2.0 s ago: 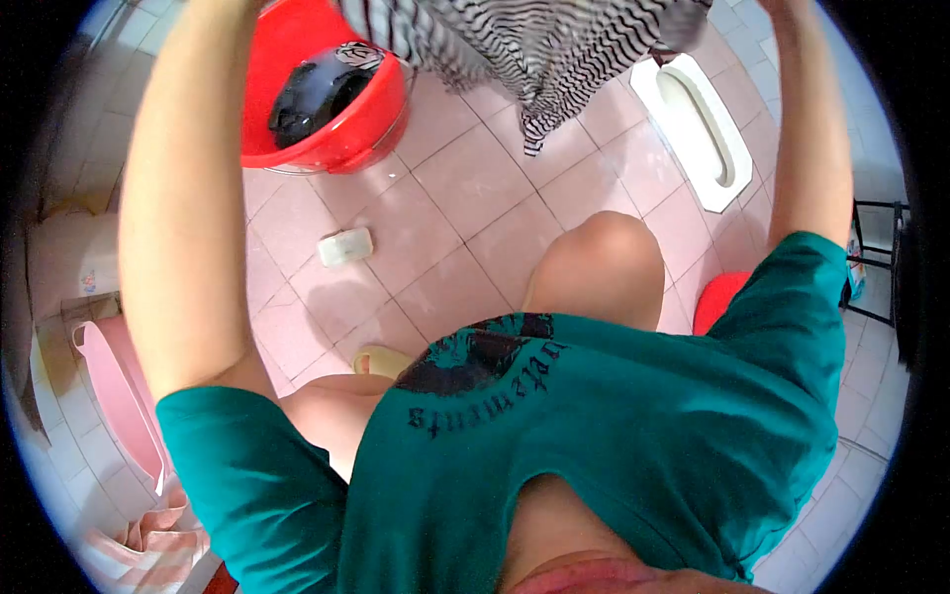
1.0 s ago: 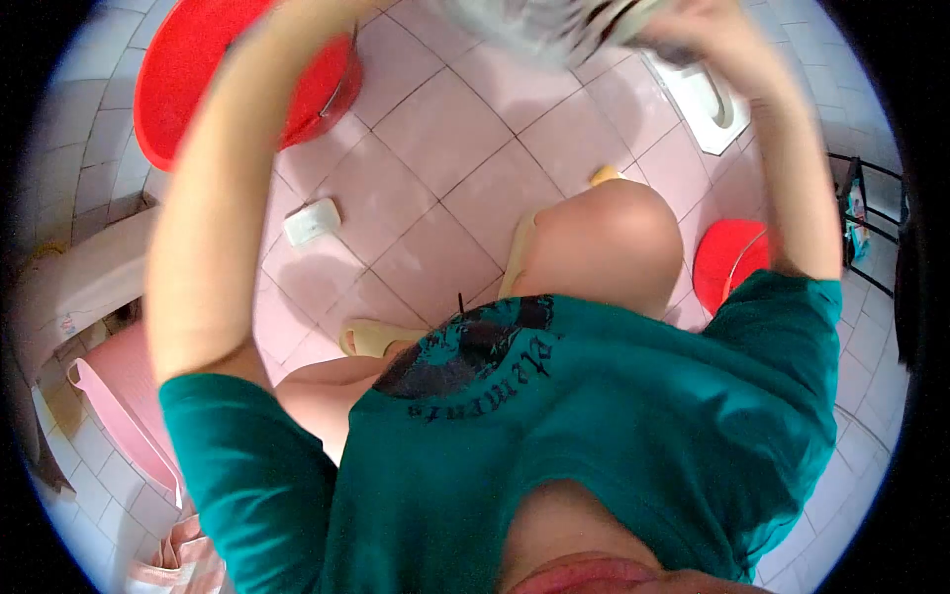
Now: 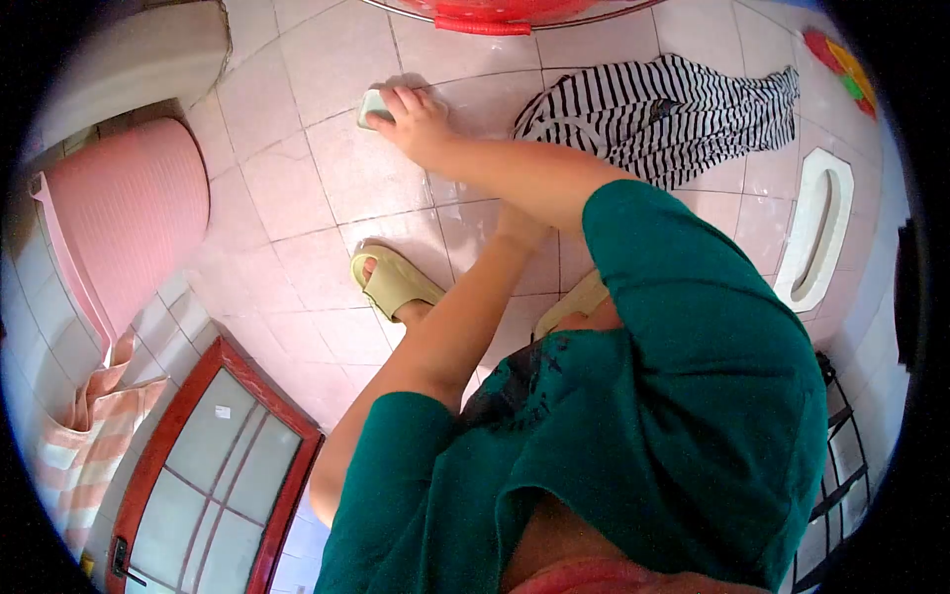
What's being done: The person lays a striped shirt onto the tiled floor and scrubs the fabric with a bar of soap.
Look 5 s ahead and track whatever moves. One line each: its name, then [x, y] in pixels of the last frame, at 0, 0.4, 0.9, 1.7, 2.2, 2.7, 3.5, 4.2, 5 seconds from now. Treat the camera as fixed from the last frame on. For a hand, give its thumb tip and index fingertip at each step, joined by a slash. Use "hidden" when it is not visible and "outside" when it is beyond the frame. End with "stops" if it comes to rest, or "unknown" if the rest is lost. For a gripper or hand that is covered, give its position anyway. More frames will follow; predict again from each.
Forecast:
black-and-white striped shirt: [656, 119] [650, 148] [666, 145] [662, 144] [671, 132] [689, 138] [692, 140] [668, 136] [650, 149]
yellow bar of soap: [702, 289] [701, 288] [700, 287] [575, 166] [577, 151] [551, 139] [639, 85] [552, 158] [699, 104]
white scrubbing brush: [378, 108] [410, 136] stops
left hand: [556, 200]/[550, 169] [536, 199]/[555, 181] [544, 189]/[562, 178] [530, 218]/[551, 197] [530, 230]/[555, 201] [540, 235]/[555, 206] [576, 156]/[560, 140] [529, 198]/[514, 190] [489, 202]/[477, 209]
right hand: [386, 129]/[365, 117] [474, 129]/[455, 99] [679, 295]/[706, 280] [570, 186]/[564, 168] [578, 186]/[565, 169] [553, 162]/[545, 146] [629, 95]/[634, 84] [554, 178]/[549, 165] [687, 116]/[691, 101]

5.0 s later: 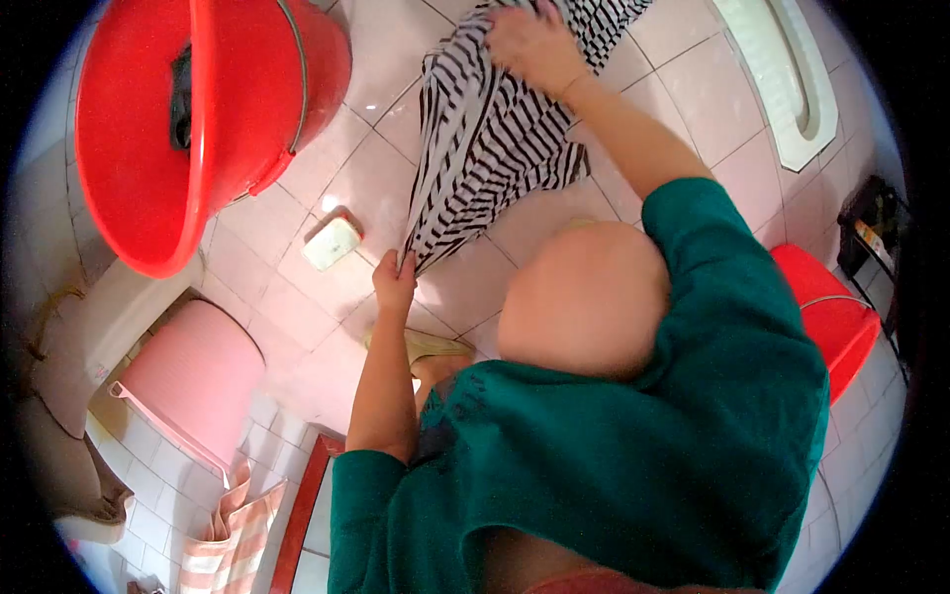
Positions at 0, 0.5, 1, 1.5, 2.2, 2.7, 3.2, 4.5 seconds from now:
black-and-white striped shirt: [497, 119] [515, 88] [517, 86] [513, 109] [506, 130] [521, 117] [548, 90] [507, 109]
yellow bar of soap: [508, 33] [478, 132] [468, 96] outside [599, 18] stops
left hand: [413, 256]/[409, 266] [388, 246]/[391, 235] [421, 169]/[397, 170] [416, 220]/[411, 212] [450, 201]/[425, 211] [460, 221]/[445, 216] [479, 187]/[467, 175] [444, 182]/[434, 176]
right hand: [505, 56]/[495, 39] [483, 156]/[480, 143] [473, 113]/[475, 106] outside [480, 75]/[455, 59] [523, 152]/[517, 144] [497, 116]/[507, 116] outside

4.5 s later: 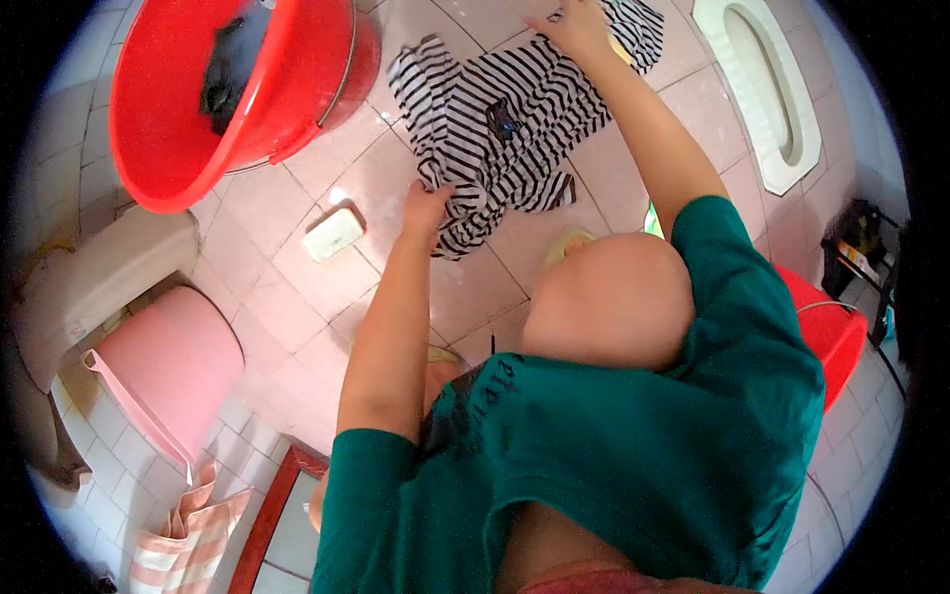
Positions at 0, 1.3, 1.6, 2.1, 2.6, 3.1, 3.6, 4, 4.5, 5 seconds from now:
black-and-white striped shirt: [517, 122] [537, 108] [518, 126] [514, 140] [530, 113] [516, 136] [511, 138] [515, 135] [518, 130] [507, 142]
yellow bar of soap: [617, 48] [419, 191] [498, 13] [539, 42] [512, 140] [527, 112] [542, 106] [596, 68] [593, 142] [523, 125]
left hand: [452, 183]/[441, 180] [452, 227]/[447, 238] [447, 231]/[439, 243] [403, 229]/[401, 238] [458, 242]/[450, 231] [480, 244]/[451, 223] [453, 223]/[445, 216] [440, 203]/[433, 199] [429, 210]/[421, 206] [427, 252]/[416, 250]
right hand: [534, 8]/outside [431, 194]/[420, 186] [485, 10]/outside [535, 53]/[541, 43] [514, 160]/[510, 149] [523, 113]/[530, 112] [546, 125]/[544, 97] [567, 82]/[573, 65] [585, 147]/[586, 131] [520, 151]/[514, 136]

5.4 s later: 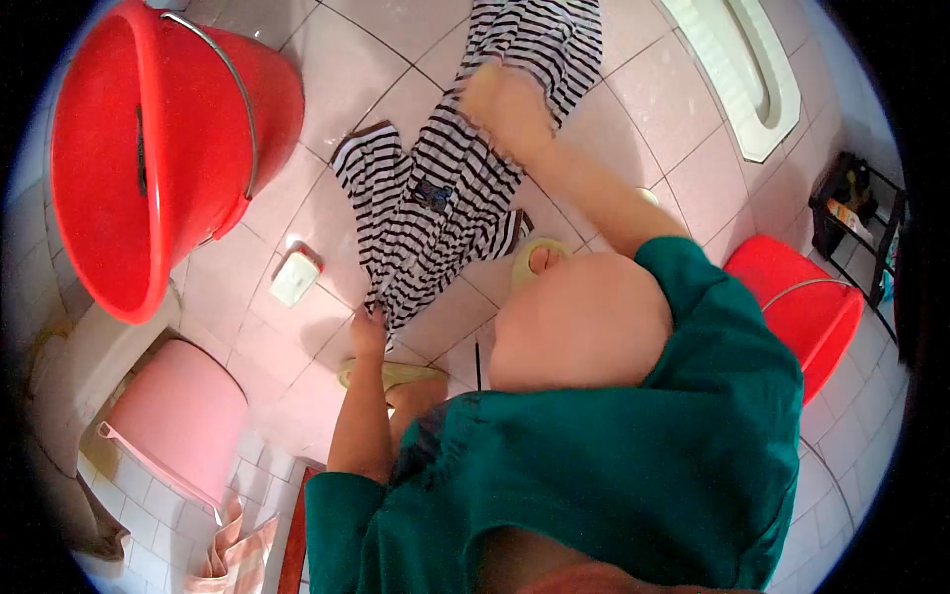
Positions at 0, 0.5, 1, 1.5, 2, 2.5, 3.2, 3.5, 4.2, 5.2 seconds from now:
black-and-white striped shirt: [463, 160] [479, 153] [476, 160] [470, 160] [458, 164] [498, 112] [498, 136] [512, 120] [508, 128] [483, 138]
yellow bar of soap: [479, 92] [596, 5] outside [461, 33] [522, 17] [625, 43] [539, 31] [401, 230] [396, 167] [531, 74]
left hand: [377, 307]/[366, 303] [381, 290]/[355, 283] [395, 265]/[383, 267] [395, 261]/[385, 262] [328, 237]/[321, 211] [472, 265]/[477, 233] [409, 263]/[398, 254] [422, 294]/[418, 288] [387, 291]/[387, 282] [372, 283]/[363, 285]
right hand: [489, 104]/[490, 92] [576, 13]/[584, 2] outside [457, 52]/[460, 38] [529, 18]/outside [607, 38]/[621, 20] [531, 42]/[530, 23] [420, 216]/[417, 211] [416, 180]/[401, 173] [514, 91]/[518, 82]

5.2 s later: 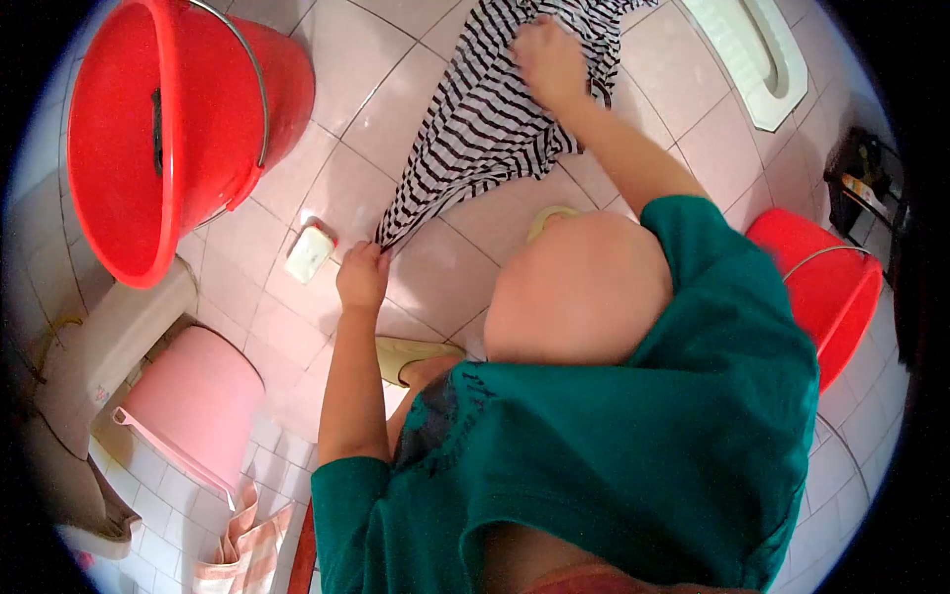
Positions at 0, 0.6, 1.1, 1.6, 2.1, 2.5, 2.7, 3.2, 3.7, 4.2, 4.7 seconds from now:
black-and-white striped shirt: [493, 111] [489, 102] [492, 115] [489, 126] [496, 97] [488, 111] [491, 99] [484, 135] [484, 135] [501, 108] [477, 140]
yellow bar of soap: [531, 39] [553, 35] outside outside [462, 134] outside [471, 139] [640, 157] [658, 201] stops
white scrubbing brush: [309, 254] [309, 254] [309, 254] [309, 254] [309, 254] [309, 254] [309, 254] [304, 244] [316, 231] [419, 167] [459, 81]
left hand: [385, 253]/[376, 256] [405, 251]/[368, 218] [401, 261]/[400, 241] [397, 265]/[398, 246] [393, 250]/[396, 238] [397, 254]/[398, 246] [402, 252]/[404, 246] [340, 262]/[306, 245] [327, 265]/[291, 251] [396, 220]/[353, 203] [394, 271]/[388, 260]
right hand: [518, 58]/[522, 50] [525, 45]/[532, 30] outside [469, 21]/[462, 9] [470, 134]/[463, 117] outside [473, 143]/[474, 129] [630, 161]/[635, 143] [610, 157]/[606, 131] [443, 192]/[404, 151] [466, 111]/[459, 91]

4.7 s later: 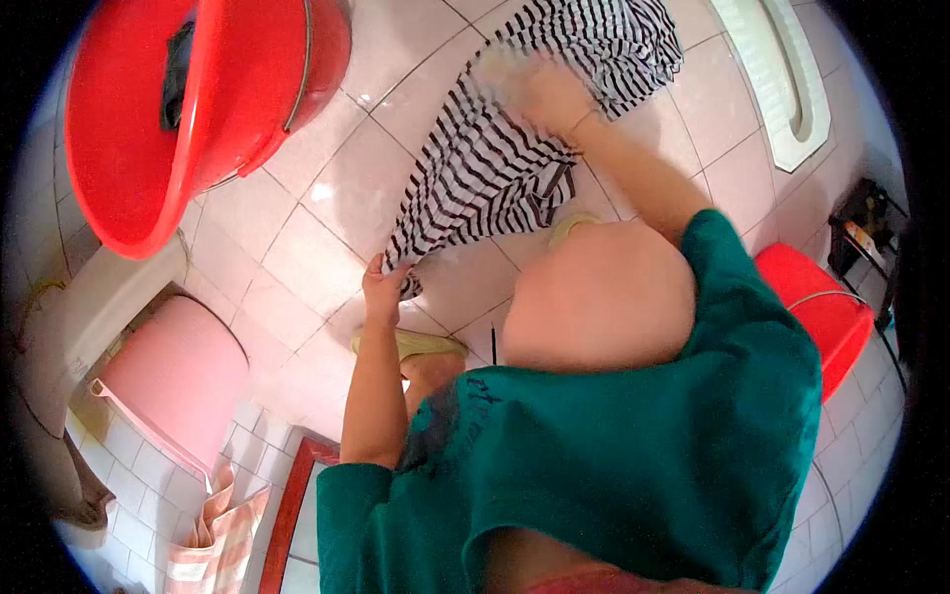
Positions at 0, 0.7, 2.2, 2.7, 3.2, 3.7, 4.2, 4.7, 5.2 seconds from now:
black-and-white striped shirt: [505, 137] [510, 136] [543, 128] [537, 137] [538, 139] [526, 138] [521, 140] [528, 125] [490, 98]
white scrubbing brush: [505, 74] outside [664, 51] [693, 62] outside [634, 2] [619, 21] [648, 97] outside
left hand: [410, 262]/[404, 249] [411, 268]/[394, 255] [424, 231]/[415, 226] [412, 238]/[405, 232] [407, 243]/[405, 246] [394, 236]/[397, 236] [399, 237]/[390, 234] [460, 235]/[456, 214] [393, 173]/[387, 172]
right hand: [512, 107]/[508, 85] [562, 14]/outside [628, 72]/[641, 46] [653, 71]/[672, 53] [595, 11]/outside [604, 14]/outside [605, 55]/[617, 40] [627, 117]/[647, 111] outside

